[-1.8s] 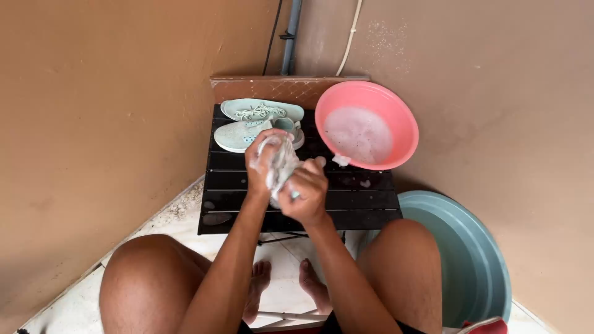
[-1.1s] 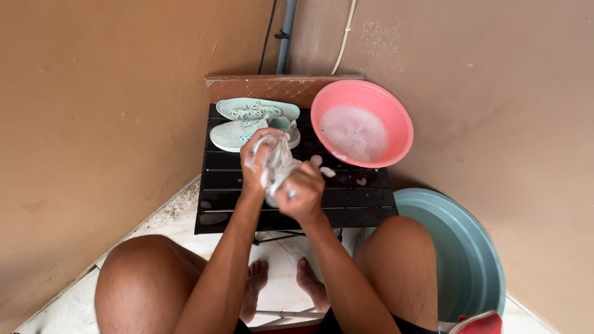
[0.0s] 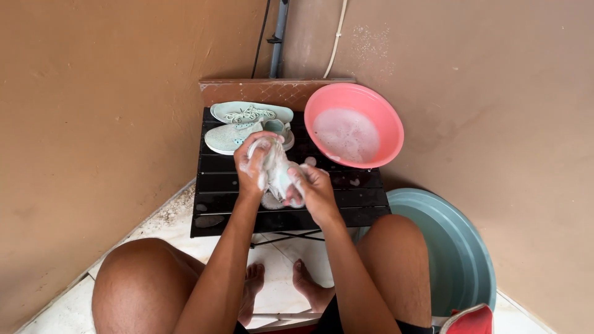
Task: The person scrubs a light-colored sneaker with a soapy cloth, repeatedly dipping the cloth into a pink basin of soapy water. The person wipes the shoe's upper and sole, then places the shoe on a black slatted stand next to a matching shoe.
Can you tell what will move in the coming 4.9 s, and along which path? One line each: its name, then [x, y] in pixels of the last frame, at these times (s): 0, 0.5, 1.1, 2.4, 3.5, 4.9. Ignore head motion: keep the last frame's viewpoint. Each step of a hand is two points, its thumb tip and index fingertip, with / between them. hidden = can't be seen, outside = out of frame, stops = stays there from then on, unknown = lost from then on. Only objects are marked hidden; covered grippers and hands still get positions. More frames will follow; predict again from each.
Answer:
light blue scrub brush: [294, 181] [293, 185] [301, 176] [300, 169] [302, 169] [293, 148]
left hand: [269, 143]/[279, 133] [273, 145]/[283, 136] [277, 156]/[289, 144] [269, 154]/[281, 141] [270, 147]/[291, 146] [277, 141]/[283, 152]
right hand: [289, 169]/[286, 178] [302, 175]/[294, 176] [295, 165]/[295, 183] [304, 161]/[301, 175] [306, 159]/[308, 181] [277, 161]/[296, 169]

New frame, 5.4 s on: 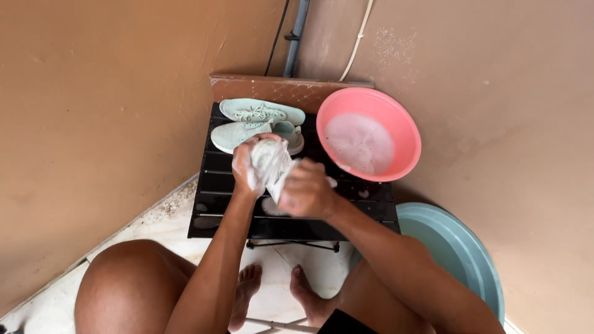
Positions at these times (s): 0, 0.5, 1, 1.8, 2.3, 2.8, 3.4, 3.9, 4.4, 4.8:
soapy light-colored sneaker: [271, 167] [269, 170] [263, 165] [270, 170] [265, 162] [287, 177] [291, 187] [289, 175] stops
light blue scrub brush: [284, 184] [296, 169] [278, 198] [297, 164] [276, 181] [303, 152] [302, 158] [297, 190] [304, 183] [314, 162]
left hand: [258, 141]/[284, 144] [246, 142]/[269, 139] [243, 144]/[262, 140] [250, 147]/[268, 149] [253, 143]/[275, 150] [276, 145]/[295, 146] [288, 156]/[298, 160] [302, 158]/[309, 157] [290, 146]/[302, 145] [285, 145]/[297, 143]
right hand: [274, 192]/[290, 202] [293, 162]/[303, 173] [271, 191]/[284, 203] [297, 157]/[306, 169] [272, 172]/[281, 187] [301, 143]/[311, 160] [298, 152]/[309, 167] [277, 191]/[300, 205] [294, 174]/[307, 188] [304, 161]/[311, 175]

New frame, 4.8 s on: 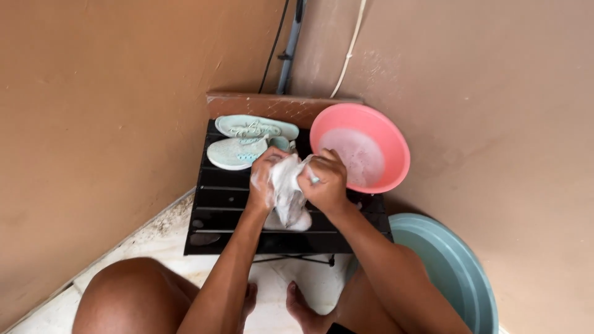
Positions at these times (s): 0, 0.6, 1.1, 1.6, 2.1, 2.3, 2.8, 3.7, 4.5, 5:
soapy light-colored sneaker: [288, 188] [274, 180] [276, 180] [278, 177] [275, 177] [272, 175] [274, 176] [274, 180] stops
light blue scrub brush: [310, 173] [297, 181] [292, 187] [294, 182] [287, 186] [288, 190] [285, 189] [292, 199] [291, 197] [296, 185]
left hand: [281, 157]/[293, 155] [268, 148]/[285, 153] [266, 150]/[282, 156] [278, 161]/[275, 144] [267, 162]/[276, 147] [265, 161]/[275, 147] [268, 165]/[278, 148] [268, 167]/[282, 150] [265, 164]/[277, 148] [272, 171]/[282, 155]
right hand: [300, 172]/[308, 185] [292, 173]/[302, 186] [285, 179]/[292, 191] [297, 165]/[297, 177] [290, 168]/[282, 174] [292, 181]/[285, 188] [291, 172]/[282, 184] [293, 172]/[292, 189] [302, 173]/[297, 194] [305, 159]/[296, 177]

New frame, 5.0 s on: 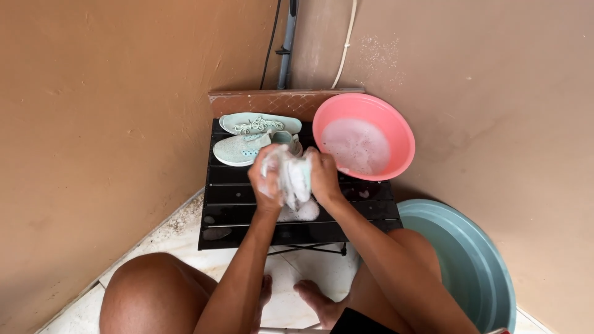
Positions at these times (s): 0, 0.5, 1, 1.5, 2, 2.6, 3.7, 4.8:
soapy light-colored sneaker: [282, 174] [282, 172] [287, 174] [289, 173] [290, 181] [292, 173] [296, 180] [291, 169]
light blue scrub brush: [303, 178] [304, 183] [311, 171] [304, 181] [305, 169] [310, 168] stops
left hand: [277, 165]/[287, 148] [267, 158]/[280, 146] [271, 155]/[289, 150] [274, 156]/[292, 148] [286, 159]/[299, 151] [278, 150]/[294, 143] [297, 148]/[311, 154] [290, 144]/[288, 135]
right hand: [310, 152]/[303, 170] [314, 165]/[312, 185] [307, 161]/[311, 179] [296, 174]/[308, 189] [300, 156]/[309, 176] [305, 159]/[311, 175] [303, 158]/[308, 174] [315, 146]/[313, 169]

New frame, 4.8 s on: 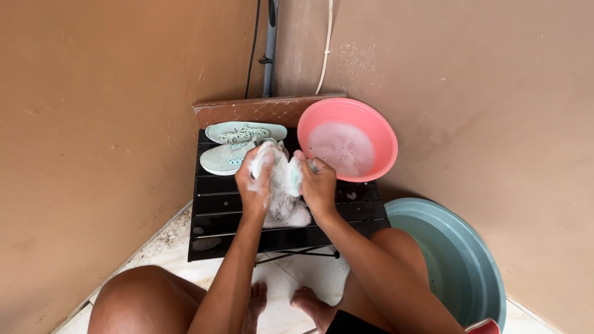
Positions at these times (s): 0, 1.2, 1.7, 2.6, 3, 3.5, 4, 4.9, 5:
soapy light-colored sneaker: [276, 178] [277, 186] [274, 184] [275, 181] [282, 189] [280, 180] [280, 185] [274, 177] [271, 176]
light blue scrub brush: [297, 174] [301, 175] [295, 195] [281, 187] [292, 172] [288, 199] [303, 164] [298, 177] [293, 193]
left hand: [273, 154]/[271, 145] [274, 165]/[279, 155] [265, 162]/[277, 154] [272, 163]/[291, 162] [280, 170]/[291, 174] [278, 172]/[291, 164] [273, 164]/[288, 155] [281, 161]/[271, 151] [267, 157]/[267, 149]
right hand: [298, 154]/[298, 177] [300, 163]/[295, 179] [300, 183]/[295, 194] [274, 178]/[283, 193] [285, 159]/[295, 173] [278, 184]/[291, 202] [308, 153]/[312, 171] [288, 167]/[289, 183] [288, 180]/[292, 198]

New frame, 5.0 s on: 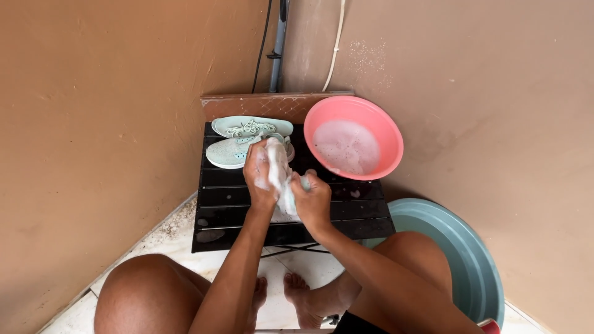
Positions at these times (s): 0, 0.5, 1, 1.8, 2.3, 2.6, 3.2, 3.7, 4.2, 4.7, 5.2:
soapy light-colored sneaker: [277, 171] [273, 173] [273, 176] [268, 172] [269, 177] [267, 175] [262, 175] [269, 177] [270, 180] [263, 173] [260, 175]
light blue scrub brush: [298, 188] [295, 177] [290, 179] [284, 194] [287, 196] [282, 193] [293, 212] [284, 171] [281, 168] [283, 184] [284, 195]
left hand: [274, 152]/[273, 143] [286, 163]/[270, 148] [262, 159]/[274, 146] [260, 160]/[273, 145] [258, 162]/[270, 148] [259, 161]/[271, 145] [248, 158]/[263, 143] [257, 149]/[271, 140] [263, 152]/[273, 144] [253, 153]/[263, 142] [241, 154]/[253, 145]
right hand: [293, 175]/[297, 193] [284, 168]/[285, 181] [285, 161]/[285, 175] [290, 169]/[291, 186] [290, 166]/[293, 183] [288, 168]/[289, 182] [275, 181]/[291, 189] [287, 166]/[284, 170] [276, 175]/[273, 176] [284, 181]/[276, 180] [295, 184]/[287, 188]

